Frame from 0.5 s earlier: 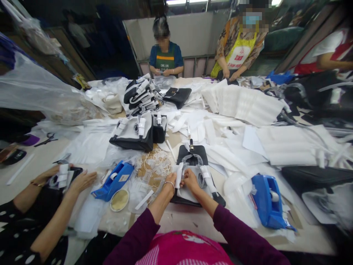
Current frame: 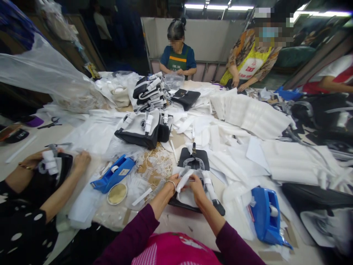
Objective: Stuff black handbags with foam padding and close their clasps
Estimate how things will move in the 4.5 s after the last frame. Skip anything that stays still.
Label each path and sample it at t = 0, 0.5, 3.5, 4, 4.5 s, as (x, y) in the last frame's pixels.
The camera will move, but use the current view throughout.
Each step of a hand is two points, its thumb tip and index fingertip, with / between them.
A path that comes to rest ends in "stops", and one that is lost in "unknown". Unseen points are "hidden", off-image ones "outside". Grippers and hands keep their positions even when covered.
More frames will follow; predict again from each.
black handbag with foam-wrapped straps: (195, 185) (194, 187) hidden hidden (204, 186)
piece of clear tape: hidden hidden hidden (283, 195) (297, 179)

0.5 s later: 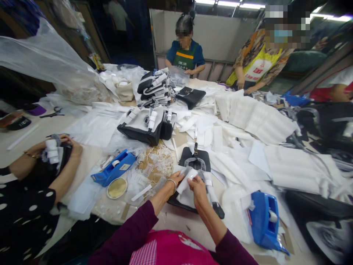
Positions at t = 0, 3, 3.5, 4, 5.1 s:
black handbag with foam-wrapped straps: (195, 187) hidden hidden (205, 186) (201, 186)
brown cardboard strip: hidden hidden hidden (264, 178) (217, 186)
piece of clear tape: hidden hidden (284, 201) (301, 186) hidden
right hand: (189, 180)/(189, 177) (284, 215)/(280, 205) (289, 207)/(286, 205) (307, 186)/(304, 181) (301, 210)/(303, 202)

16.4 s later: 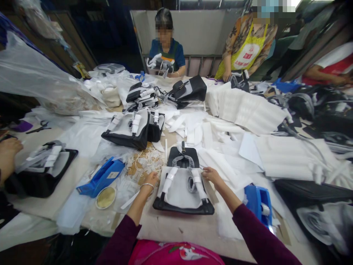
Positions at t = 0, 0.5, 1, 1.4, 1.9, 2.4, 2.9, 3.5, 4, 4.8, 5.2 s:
black handbag with foam-wrapped straps: (183, 185) (184, 184) (188, 194) (200, 173) (189, 186) (183, 195) (181, 193) (181, 192) (184, 194) (180, 194) (179, 195)
left hand: (159, 177)/(158, 175) (166, 175)/(166, 173) (164, 165)/(162, 160) (199, 183)/(185, 159) unknown
right hand: (204, 173)/(203, 170) (198, 173)/(197, 172) (205, 175)/(207, 165) (189, 185)/(193, 172) (222, 174)/(216, 169) (203, 186)/(193, 193) (205, 206)/(205, 202) (199, 215)/(205, 207) (196, 189)/(193, 176) (182, 186)/(174, 180) (165, 181)/(159, 181)

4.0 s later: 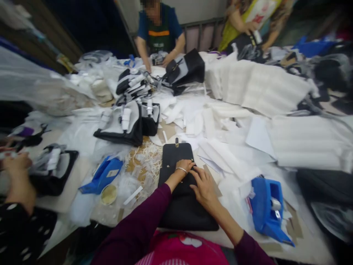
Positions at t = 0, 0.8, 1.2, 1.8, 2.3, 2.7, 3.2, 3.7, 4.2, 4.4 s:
left hand: (196, 164)/(192, 170) (165, 174)/(163, 167) (156, 194)/(151, 198) (157, 211)/(154, 203) (169, 190)/(174, 178) (170, 184)/(178, 178) (169, 183)/(170, 165) (170, 180)/(171, 176) (165, 164)/(165, 163) (171, 167)/(168, 165)
right hand: (195, 187)/(192, 173) (180, 183)/(173, 177) (164, 178)/(158, 179) (160, 177)/(161, 176) (172, 171)/(164, 166) (186, 183)/(181, 174) (181, 171)/(177, 168) (182, 173)/(179, 175) (173, 172)/(169, 173) (173, 172)/(170, 172)

